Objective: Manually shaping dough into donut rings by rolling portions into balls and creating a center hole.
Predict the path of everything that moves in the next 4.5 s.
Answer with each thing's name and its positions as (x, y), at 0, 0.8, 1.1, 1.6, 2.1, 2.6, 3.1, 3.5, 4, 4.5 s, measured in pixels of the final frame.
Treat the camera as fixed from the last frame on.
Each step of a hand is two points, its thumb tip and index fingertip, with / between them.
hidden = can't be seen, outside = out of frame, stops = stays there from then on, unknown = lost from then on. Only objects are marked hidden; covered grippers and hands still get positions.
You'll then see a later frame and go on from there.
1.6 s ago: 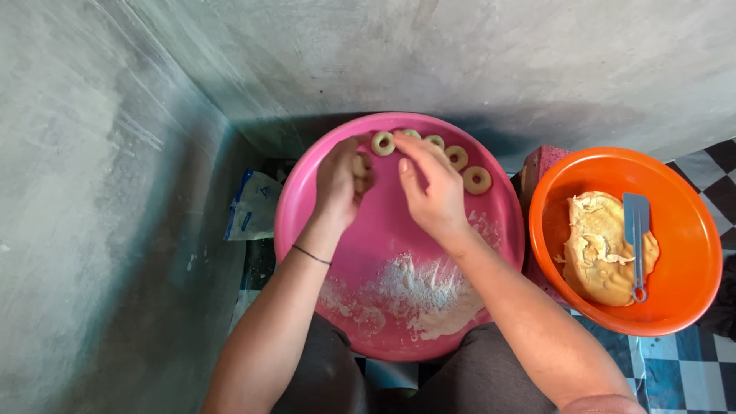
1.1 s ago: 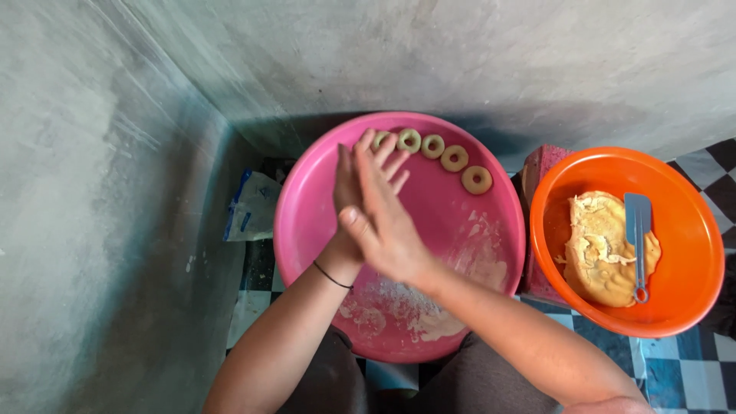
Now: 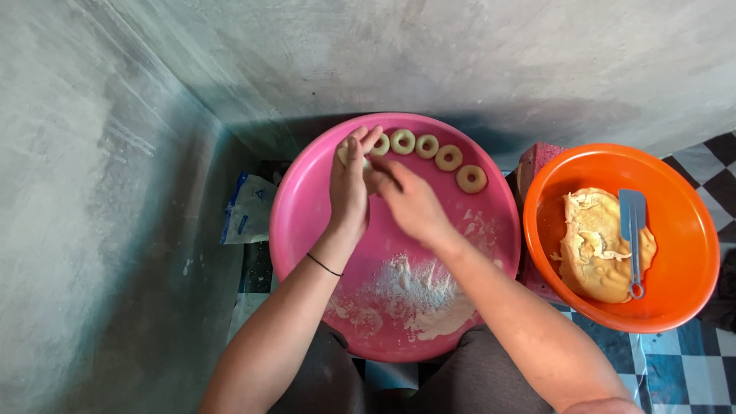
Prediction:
small piece of pale dough: (354, 160) (387, 173) (393, 162) (379, 185) (400, 185) (418, 184) (387, 169) (390, 169) (389, 164) (384, 178)
left hand: (348, 141)/(363, 131) (377, 158)/(374, 156) (369, 153)/(374, 159) (375, 126)/(395, 147) (310, 145)/(351, 121) (439, 186)/(431, 164) (393, 167)/(388, 153) (391, 172)/(388, 170) (366, 157)/(376, 167) (380, 155)/(382, 166)
right hand: (370, 179)/(369, 163) (404, 177)/(398, 163) (407, 164)/(408, 144) (398, 161)/(388, 137) (327, 234)/(337, 168) (461, 137)/(443, 128) (395, 181)/(390, 155) (412, 169)/(408, 158) (408, 160)/(415, 144) (373, 200)/(388, 151)

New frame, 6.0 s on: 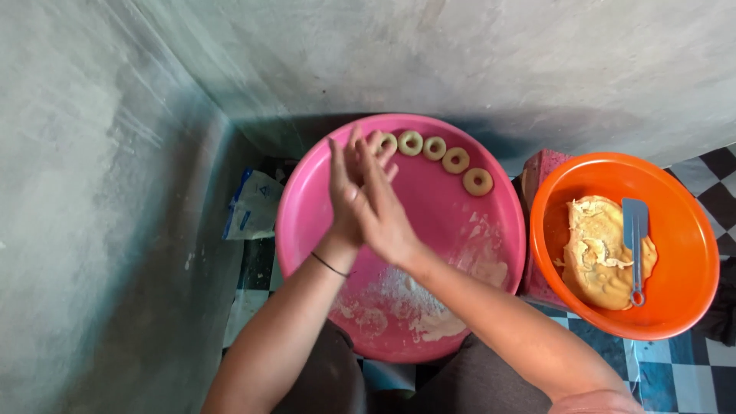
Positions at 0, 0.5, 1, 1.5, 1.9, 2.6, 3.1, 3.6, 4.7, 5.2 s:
small piece of pale dough: hidden hidden hidden hidden hidden hidden (413, 198) (404, 198) (396, 185) (402, 185)
left hand: (331, 146)/(356, 123) (409, 157)/(422, 143) (398, 165)/(416, 151) (352, 140)/(384, 123) (415, 167)/(425, 160) (340, 147)/(364, 127) (409, 151)/(428, 140) (404, 168)/(420, 156) (387, 160)/(387, 130) (334, 146)/(361, 126)
right hand: (339, 183)/(352, 135) (422, 136)/(435, 99) (395, 165)/(387, 107) (368, 173)/(381, 123) (424, 131)/(456, 98) (358, 190)/(368, 145) (427, 132)/(447, 102) (408, 157)/(393, 113) (445, 141)/(441, 100) (355, 207)/(365, 157)

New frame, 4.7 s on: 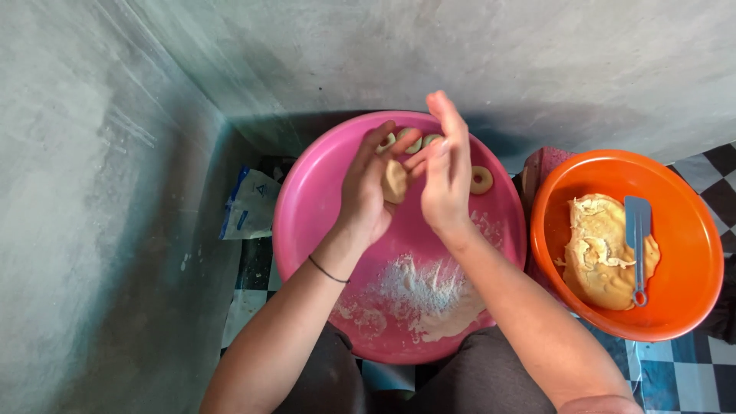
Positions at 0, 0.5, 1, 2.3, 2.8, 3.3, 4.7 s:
small piece of pale dough: (394, 182) (401, 181) (410, 181) (383, 247) (388, 261) (404, 238) (403, 252)
left hand: (386, 155)/(386, 125) (332, 140)/(359, 120) (404, 145)/(405, 114) (339, 199)/(390, 176) (359, 207)/(421, 193) (356, 205)/(412, 189) (339, 203)/(388, 177)
right hand: (447, 137)/(443, 95) (353, 204)/(364, 152) (453, 164)/(451, 101) (365, 258)/(370, 219) (361, 270)/(386, 206) (369, 271)/(389, 219) (382, 250)/(417, 194)

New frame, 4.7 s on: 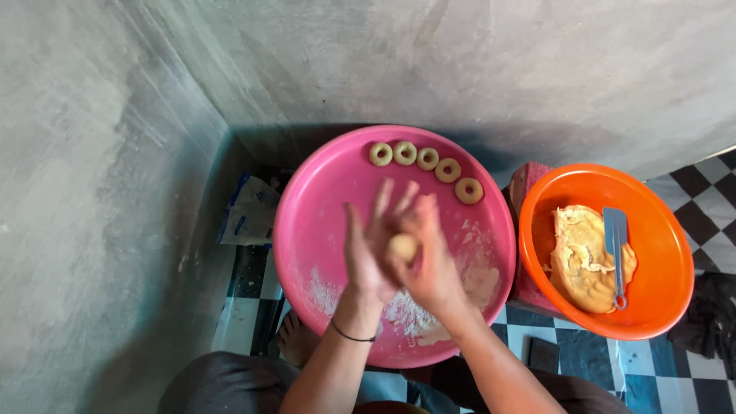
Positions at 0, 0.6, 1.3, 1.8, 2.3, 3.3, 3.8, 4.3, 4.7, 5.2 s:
small piece of pale dough: (403, 248) (414, 244) (400, 259) (407, 251) (399, 251) (394, 259) (394, 256) (396, 260) (403, 262) (388, 229)
left hand: (342, 201)/(387, 179) (361, 199)/(411, 184) (359, 204)/(409, 182) (368, 204)/(411, 186) (364, 206)/(410, 178) (345, 241)/(368, 189) (344, 211)/(387, 176) (358, 205)/(411, 176) (368, 207)/(421, 180) (368, 200)/(395, 189)
right hand: (383, 247)/(415, 193) (394, 242)/(439, 184) (373, 277)/(400, 219) (393, 258)/(409, 196) (400, 291)/(398, 235) (413, 296)/(423, 230) (422, 304)/(442, 248) (433, 281)/(460, 227) (401, 282)/(403, 241) (435, 262)/(441, 236)

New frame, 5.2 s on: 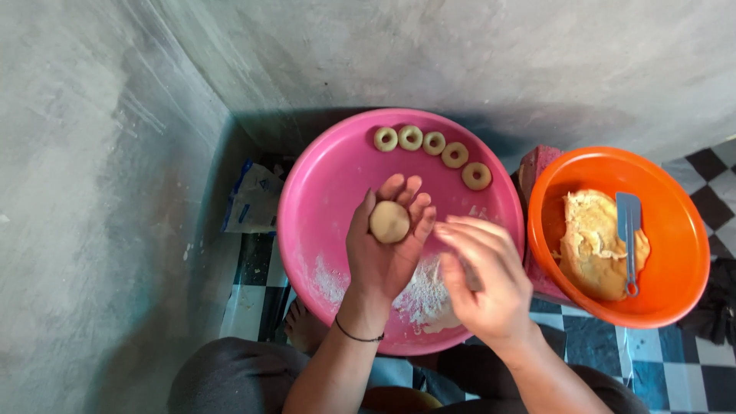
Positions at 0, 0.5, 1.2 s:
small piece of pale dough: (390, 222) (419, 246) (426, 237)
left hand: (369, 192)/(397, 181) (402, 205)/(439, 185) (400, 203)/(439, 176)
right hand: (439, 255)/(444, 229) (422, 277)/(422, 210) (426, 263)/(437, 200)

